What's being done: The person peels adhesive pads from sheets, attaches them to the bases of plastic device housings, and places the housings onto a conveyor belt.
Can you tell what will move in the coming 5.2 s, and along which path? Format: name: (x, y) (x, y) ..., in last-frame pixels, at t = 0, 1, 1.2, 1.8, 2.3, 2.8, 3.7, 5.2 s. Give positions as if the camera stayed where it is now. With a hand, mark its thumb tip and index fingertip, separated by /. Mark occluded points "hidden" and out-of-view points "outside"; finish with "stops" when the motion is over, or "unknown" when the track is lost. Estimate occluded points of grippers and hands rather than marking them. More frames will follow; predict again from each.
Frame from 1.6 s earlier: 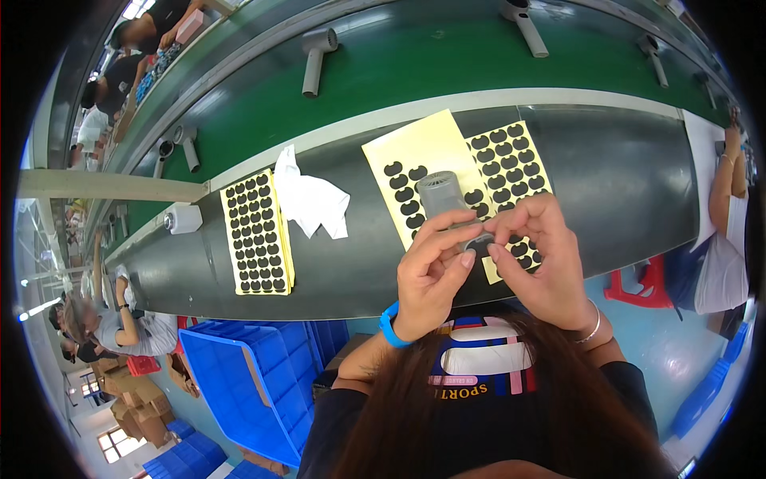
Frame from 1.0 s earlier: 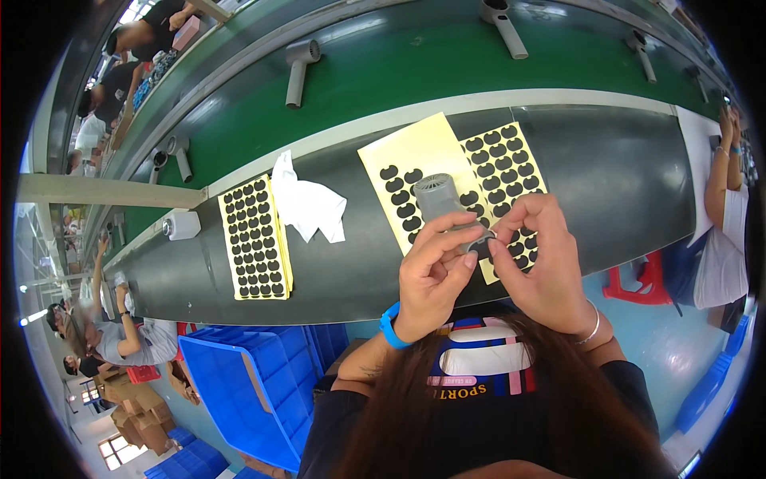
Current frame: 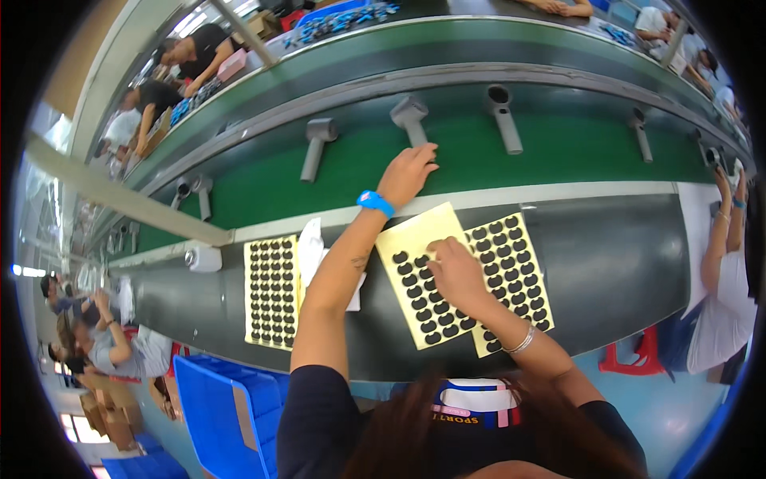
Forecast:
gray plastic device housing: (412, 121) (302, 153) stops
gray plastic device housing: (503, 114) (424, 130) (401, 222) (428, 285) (431, 290) (433, 290) (436, 290) (429, 280)
black adhesive pad: hidden (430, 248) (447, 239) (460, 321) (461, 323) (461, 324) (464, 326) hidden
left hand: (433, 163)/(434, 151) (418, 142)/(404, 104) (399, 247)/(395, 209) (447, 325)/(447, 292) (456, 336)/(459, 301) (456, 336)/(458, 301) (458, 333)/(464, 307) (419, 316)/(415, 297)
right hand: (430, 264)/(432, 255) (432, 256)/(432, 251) (455, 239)/(455, 236) (476, 320)/(488, 290) (477, 324)/(490, 298) (473, 322)/(491, 297) (475, 327)/(489, 299) (423, 317)/(415, 296)

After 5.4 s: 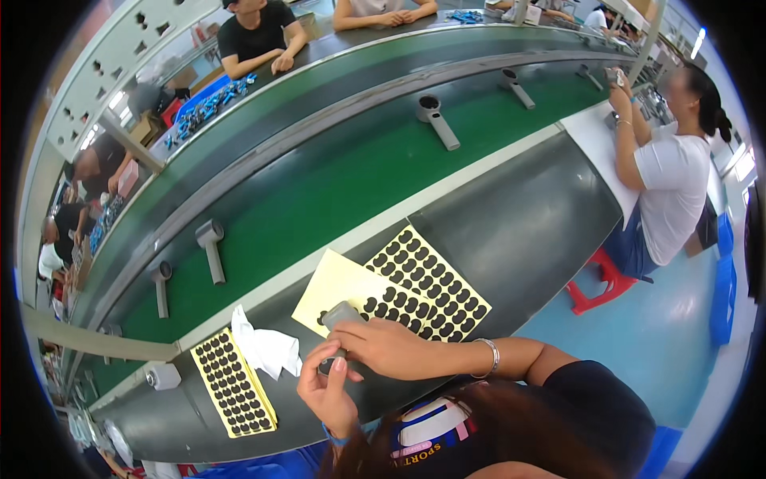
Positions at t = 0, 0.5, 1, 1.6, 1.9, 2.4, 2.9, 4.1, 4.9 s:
gray plastic device housing: (340, 326) (308, 330) (289, 332) (305, 180) (280, 203) stops
gray plastic device housing: (436, 120) (436, 120) (436, 120) (436, 120) (436, 120) (436, 120) (436, 120) (338, 149) (286, 371)
partly used yellow sheet of black pads: (357, 303) (357, 303) (357, 303) (377, 303) (377, 310) (382, 315) (384, 321) stops
full yellow sheet of black pads: (429, 289) (429, 289) (429, 289) (429, 289) (429, 289) (429, 289) (444, 304) (402, 297) (402, 297)
black adhesive pad: (328, 365) (339, 339) (333, 341) hidden hidden hidden hidden hidden hidden
black adhesive pad: hidden hidden hidden (334, 305) (334, 305) (344, 309) (464, 237) (446, 227) (359, 373)
left hand: (337, 360)/(331, 346) (315, 340)/(337, 322) (328, 340)/(334, 323) (337, 212)/(339, 206) (318, 269)/(319, 260) (369, 327)/(331, 300) (369, 337)/(333, 303) (356, 179)/(354, 161) (357, 414)/(369, 341)
right hand: (353, 355)/(337, 343) (355, 339)/(341, 321) (359, 334)/(342, 317) (401, 340)/(390, 302) (386, 298)/(380, 292) (353, 299)/(354, 297) (464, 279)/(463, 245) (450, 231)/(452, 227) (384, 360)/(386, 326)

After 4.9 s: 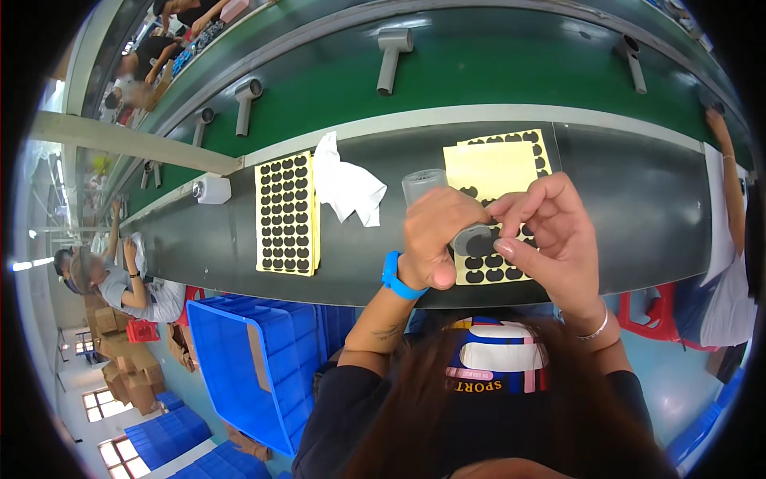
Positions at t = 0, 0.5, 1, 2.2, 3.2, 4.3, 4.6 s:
gray plastic device housing: (433, 194) (410, 173) (442, 149) (475, 148) (469, 160) (419, 31) (456, 21)
left hand: (444, 295)/(480, 219) (458, 294)/(477, 206) (468, 282)/(484, 201) (482, 265)/(486, 204) (479, 252)/(485, 207) (481, 92)/(469, 93) (475, 91)/(481, 84)
right hand: (498, 246)/(523, 209) (488, 247)/(513, 214) (491, 248)/(516, 211) (490, 249)/(515, 214) (490, 250)/(512, 210) (523, 190)/(528, 177) (519, 185)/(518, 175)

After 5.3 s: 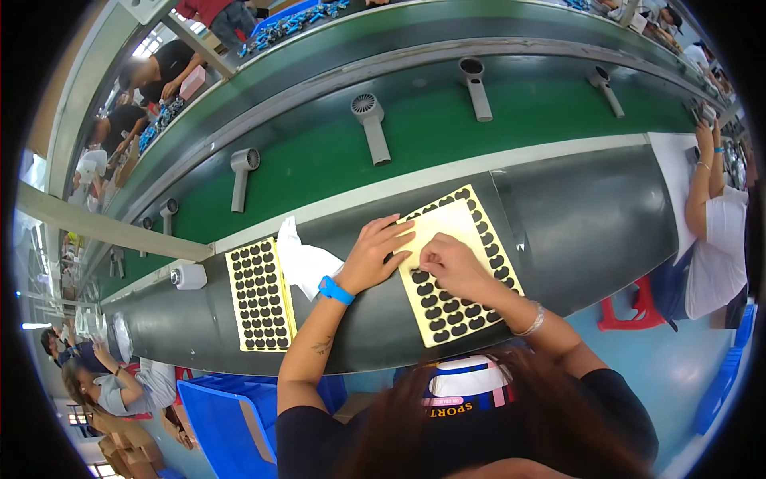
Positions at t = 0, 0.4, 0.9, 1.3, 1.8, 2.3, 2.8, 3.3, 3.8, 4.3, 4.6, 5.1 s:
gray plastic device housing: (475, 84) (475, 84) (461, 151) (436, 250) (416, 262) (417, 267) stops
black adhesive pad: (420, 275) (492, 100) (458, 107) (491, 206) (448, 290) (444, 300) stops
left hand: (407, 255)/(414, 234) (411, 254)/(417, 237) (427, 220)/(417, 177) (437, 257)/(439, 228) (436, 296)/(436, 264) (445, 319)/(442, 274) stops
right hand: (425, 263)/(427, 259) (475, 120)/(490, 99) (470, 156)/(479, 115) (488, 239)/(494, 217) (466, 287)/(476, 259) (463, 294)/(475, 269) stops

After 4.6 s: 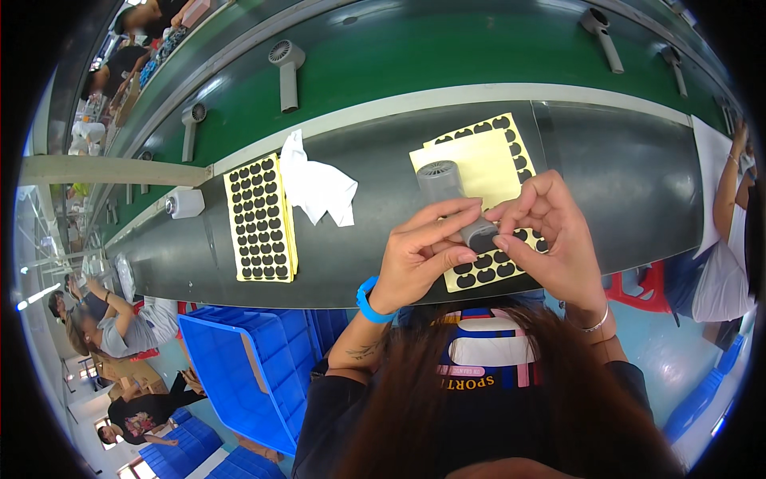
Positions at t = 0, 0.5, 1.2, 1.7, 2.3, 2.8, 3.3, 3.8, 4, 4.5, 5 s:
gray plastic device housing: (448, 193) (451, 193) (460, 199) (481, 194) (438, 206) (336, 155) (415, 10) (402, 16) stops
gray plastic device housing: (601, 36) (601, 36) (601, 36) (601, 36) (601, 36) (601, 36) (601, 36) (601, 36) (601, 36) (523, 15) (578, 157)
black adhesive pad: (482, 242) (482, 244) (483, 243) (490, 241) (459, 232) (438, 189) hidden hidden hidden hidden hidden
black adhesive pad: hidden hidden hidden hidden hidden hidden (469, 207) (469, 207) (468, 210) (547, 54) (494, 155)
left hand: (471, 256)/(476, 210) (471, 257)/(476, 210) (470, 251)/(476, 214) (475, 245)/(481, 211) (441, 229)/(455, 200) (452, 191)/(445, 165) (435, 64)/(449, 53) (468, 194)/(476, 180) (460, 197)/(470, 182) (462, 196)/(474, 182) (473, 203)/(466, 129)

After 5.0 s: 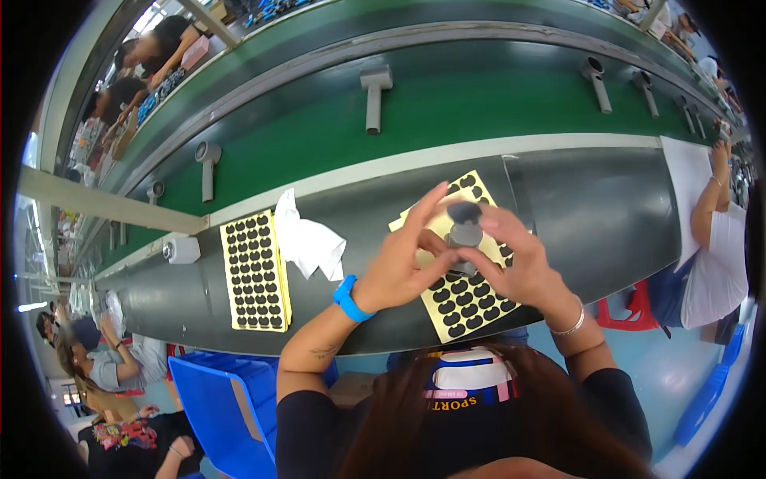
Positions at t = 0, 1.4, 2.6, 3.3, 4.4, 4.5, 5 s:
gray plastic device housing: (466, 242) (421, 240) (434, 243) (443, 243) (371, 277) (374, 271) (418, 254)
black adhesive pad: (463, 212) (464, 272) (466, 274) (469, 274) (427, 258) (421, 255) (446, 236)
left hand: (448, 255)/(439, 189) (457, 287)/(461, 247) (459, 283)/(462, 250) (461, 281)/(465, 253) (415, 259)/(423, 240) (409, 253)/(422, 234) (462, 234)/(463, 232)
right hand: (465, 255)/(474, 216) (478, 271)/(497, 241) (480, 272)/(498, 246) (487, 270)/(501, 242) (438, 253)/(414, 230) (432, 248)/(414, 228) (433, 234)/(437, 214)

